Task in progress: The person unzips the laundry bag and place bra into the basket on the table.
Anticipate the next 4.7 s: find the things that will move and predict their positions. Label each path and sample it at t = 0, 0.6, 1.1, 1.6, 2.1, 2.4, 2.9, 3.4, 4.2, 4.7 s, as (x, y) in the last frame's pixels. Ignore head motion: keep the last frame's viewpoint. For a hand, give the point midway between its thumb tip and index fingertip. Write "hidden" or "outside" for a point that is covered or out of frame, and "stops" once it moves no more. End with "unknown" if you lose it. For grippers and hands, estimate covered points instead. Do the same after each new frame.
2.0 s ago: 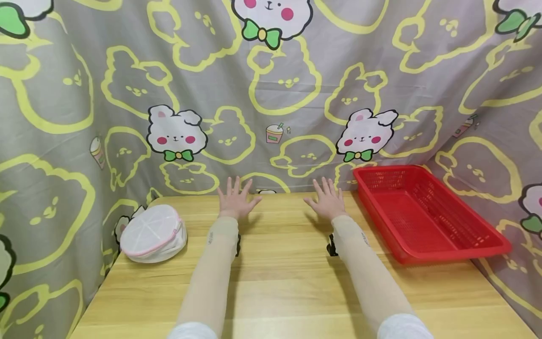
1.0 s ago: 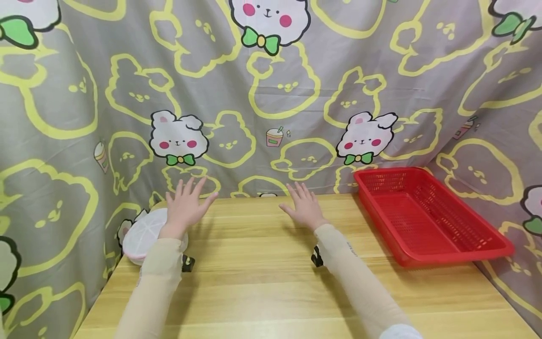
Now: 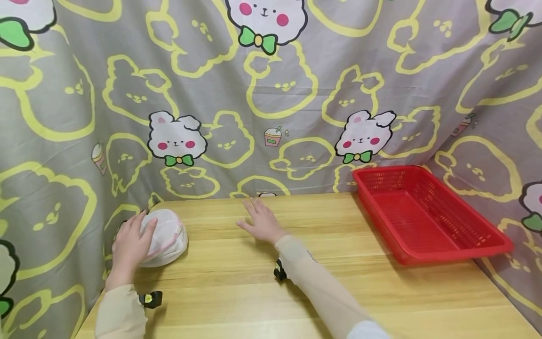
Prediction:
round white mesh laundry bag with pink zipper: (159, 236) (157, 237) (159, 235) (166, 234) (171, 234) (175, 233) (191, 229) (210, 223) (235, 218) (252, 217)
left hand: (146, 216) (136, 229) (137, 230) (146, 229) (150, 228) (155, 227) (171, 221) (192, 215) (219, 210) (237, 209)
right hand: (240, 212) (207, 226) (194, 238) (188, 240) (191, 237) (197, 234) (210, 229) (230, 223) (255, 217) (273, 217)

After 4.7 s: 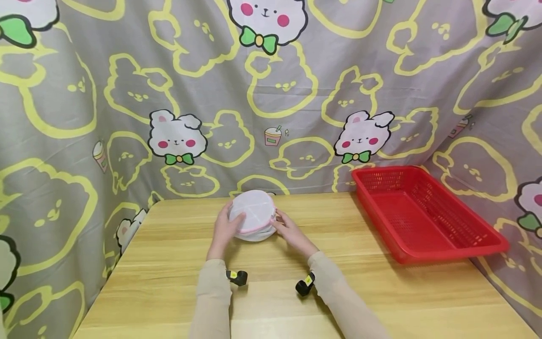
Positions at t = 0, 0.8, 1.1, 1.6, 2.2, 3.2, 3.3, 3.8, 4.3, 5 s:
round white mesh laundry bag with pink zipper: (252, 215) (270, 215) (275, 215) (283, 217) stops
left hand: (237, 208) (255, 209) (260, 210) (269, 212) (272, 212) (267, 204) (269, 206) (282, 222) (285, 232) (285, 232)
right hand: (273, 216) (292, 215) (297, 215) (309, 215) (314, 215) (322, 211) (321, 211) (315, 214) (307, 222) (307, 225)

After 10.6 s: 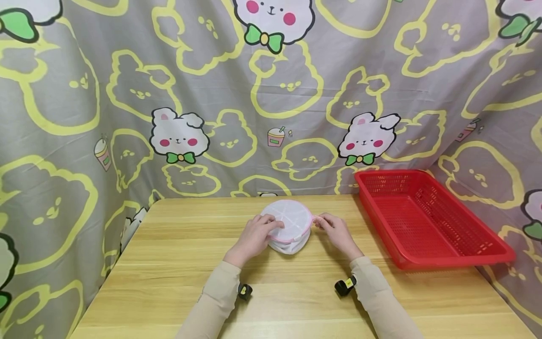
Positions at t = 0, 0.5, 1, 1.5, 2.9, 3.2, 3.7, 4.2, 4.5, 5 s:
left hand: (276, 233) (275, 233) (273, 232) (271, 227) (253, 206) (252, 207) (255, 214) (258, 219) (261, 223) (263, 227)
right hand: (317, 222) (318, 221) (317, 221) (316, 224) (309, 237) (304, 240) (298, 241) (294, 243) stops

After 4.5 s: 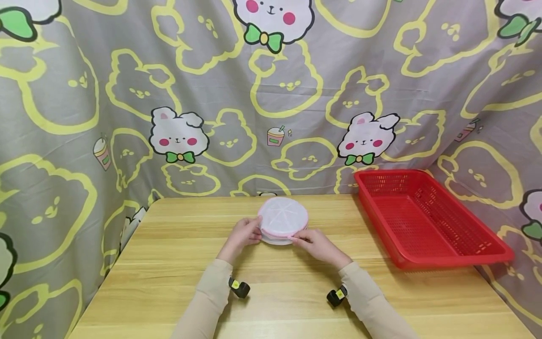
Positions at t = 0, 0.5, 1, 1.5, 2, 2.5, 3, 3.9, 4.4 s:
right hand: (293, 245) (293, 246) (294, 246) (295, 245) (298, 242) (299, 241) (301, 239) (304, 238) (307, 236)

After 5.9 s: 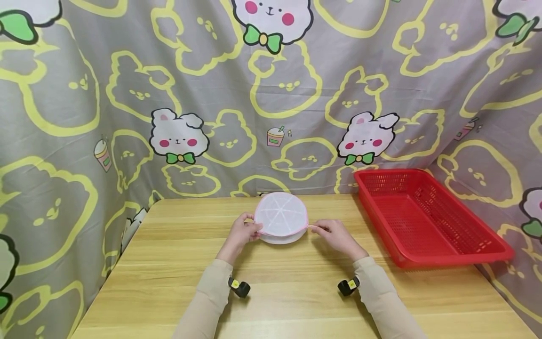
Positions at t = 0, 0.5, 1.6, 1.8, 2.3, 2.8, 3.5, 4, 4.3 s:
right hand: (313, 232) (314, 230) (306, 236) (304, 237) (298, 240) (294, 242) stops

